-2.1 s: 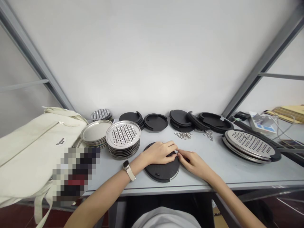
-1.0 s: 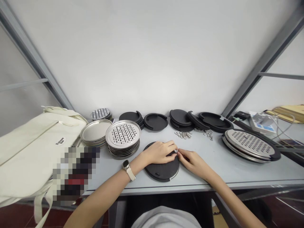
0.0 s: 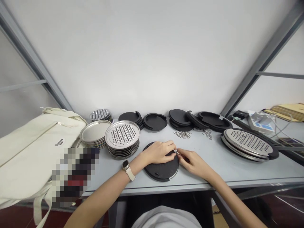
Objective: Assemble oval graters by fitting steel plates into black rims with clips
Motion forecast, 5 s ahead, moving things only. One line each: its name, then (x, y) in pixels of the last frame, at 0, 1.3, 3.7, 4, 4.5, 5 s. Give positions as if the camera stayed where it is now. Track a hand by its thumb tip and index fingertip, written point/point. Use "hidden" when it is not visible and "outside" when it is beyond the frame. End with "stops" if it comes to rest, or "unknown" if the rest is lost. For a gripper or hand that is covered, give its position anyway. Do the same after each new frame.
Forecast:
left hand: (175, 155)/(175, 150) (176, 155)/(175, 152) (191, 175)/(196, 180) (173, 156)/(167, 153) (174, 155)/(174, 147) (174, 155)/(172, 150)

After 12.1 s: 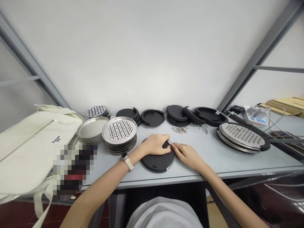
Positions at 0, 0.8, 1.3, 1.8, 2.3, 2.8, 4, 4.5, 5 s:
left hand: (169, 147)/(168, 142) (169, 148)/(167, 143) (169, 148)/(168, 144) (169, 148)/(168, 145) (169, 148)/(170, 140) (171, 151)/(172, 142) (171, 150)/(174, 146) stops
right hand: (172, 145)/(174, 153) (172, 146)/(174, 154) (173, 146)/(176, 154) (174, 145)/(178, 152) (177, 143)/(179, 149) (174, 148)/(177, 155) (173, 148)/(178, 157) (174, 148)/(174, 153) (174, 148)/(174, 153)

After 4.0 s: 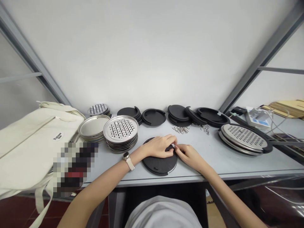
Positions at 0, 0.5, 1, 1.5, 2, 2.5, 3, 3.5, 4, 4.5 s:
right hand: (175, 148)/(179, 157) (175, 148)/(175, 153) (175, 148)/(175, 153) (175, 148)/(175, 154) (175, 148)/(175, 153) stops

